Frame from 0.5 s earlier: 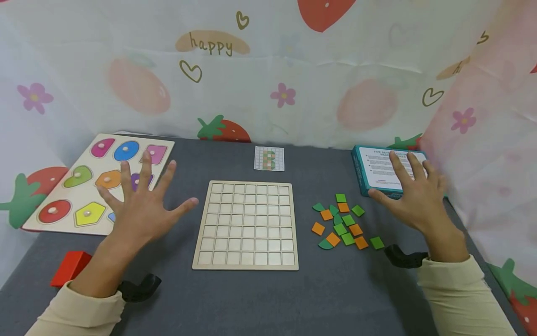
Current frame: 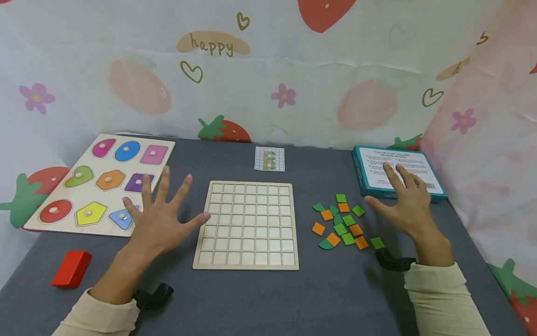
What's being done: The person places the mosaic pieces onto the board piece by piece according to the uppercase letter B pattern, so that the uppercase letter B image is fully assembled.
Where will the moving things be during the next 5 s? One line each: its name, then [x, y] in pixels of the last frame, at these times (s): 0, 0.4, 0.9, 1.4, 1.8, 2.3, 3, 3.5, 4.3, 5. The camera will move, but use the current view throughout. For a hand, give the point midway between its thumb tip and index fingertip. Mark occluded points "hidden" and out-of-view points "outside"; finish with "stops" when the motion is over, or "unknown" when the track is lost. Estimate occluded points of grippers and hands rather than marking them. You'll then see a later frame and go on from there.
orange square mosaic tile: [343, 207] [343, 207] [343, 207] [343, 207] [343, 207] [343, 207] [344, 209] [346, 207] [348, 198] [324, 185]
left hand: [200, 192] [212, 204] [219, 217] [222, 233] [219, 242] [219, 244] unknown
right hand: [365, 179] [354, 190] [344, 197] [341, 200] [340, 201] [339, 203] [337, 207] [336, 206] [337, 199] [316, 186]

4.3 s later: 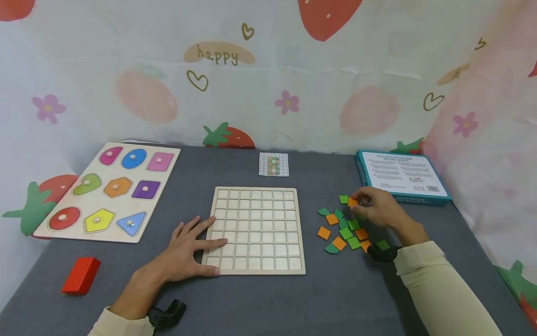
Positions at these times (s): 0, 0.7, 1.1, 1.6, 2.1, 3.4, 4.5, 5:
orange square mosaic tile: [352, 202] [329, 189] [305, 188] [275, 190] [255, 196] [244, 202] stops
right hand: [342, 203] [320, 189] [298, 189] [270, 190] [251, 195] [241, 200] [263, 191] [301, 186]

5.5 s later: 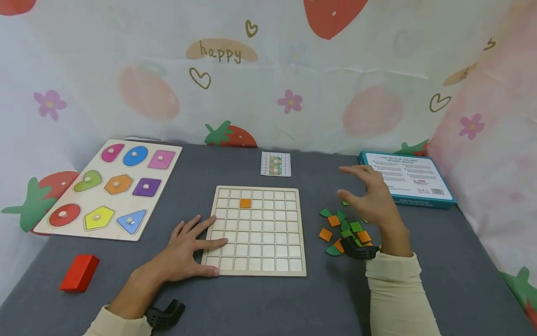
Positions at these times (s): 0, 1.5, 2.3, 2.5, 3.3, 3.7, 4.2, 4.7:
light green square mosaic tile: [345, 203] [346, 202] [352, 186] [350, 184] [317, 178] [295, 178] [273, 185] [262, 193]
right hand: [331, 180] [338, 200] [344, 185] [341, 183] [311, 179] [289, 179] [268, 185] [260, 191]

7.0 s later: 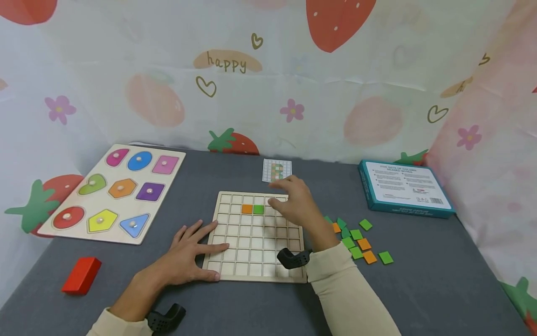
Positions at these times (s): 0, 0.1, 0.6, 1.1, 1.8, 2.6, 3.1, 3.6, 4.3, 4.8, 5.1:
right hand: [265, 192] [267, 191] [276, 190] [294, 194] [327, 193] [326, 199] [319, 210] [315, 213] [314, 214] [317, 211] [316, 209]

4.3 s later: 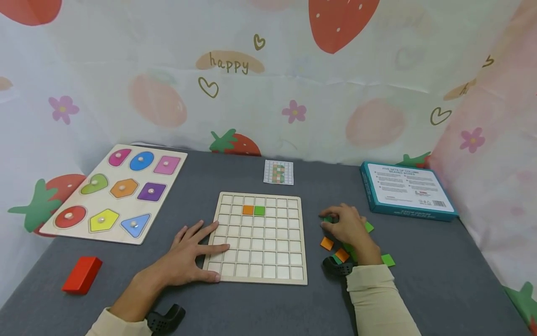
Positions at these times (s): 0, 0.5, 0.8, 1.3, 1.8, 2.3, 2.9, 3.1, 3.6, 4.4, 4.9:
dark green quarter-circle mosaic tile: [326, 220] [327, 217] [327, 214] [328, 208] [325, 198] [306, 194] [283, 193] [279, 196] [275, 204] [271, 210] [270, 212]
right hand: [315, 216] [318, 212] [318, 211] [318, 204] [314, 197] [295, 193] [276, 192] [272, 193] [268, 201] [265, 206] [264, 207]

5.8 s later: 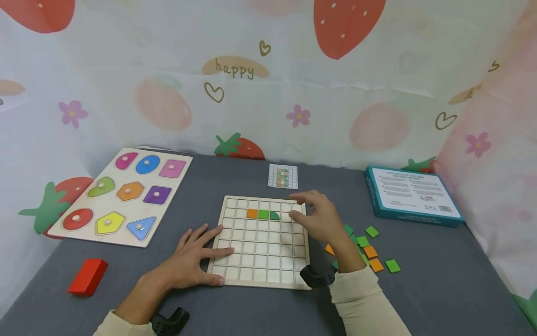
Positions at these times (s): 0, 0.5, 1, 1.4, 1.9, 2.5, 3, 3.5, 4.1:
orange square mosaic tile: [329, 249] [329, 249] [329, 249] [329, 249] [329, 249] [328, 247] [332, 236] [329, 228] [309, 216]
right hand: [285, 202] [305, 209] [319, 221] [323, 229] [322, 237] [320, 242] [323, 232] [320, 226] [302, 215]

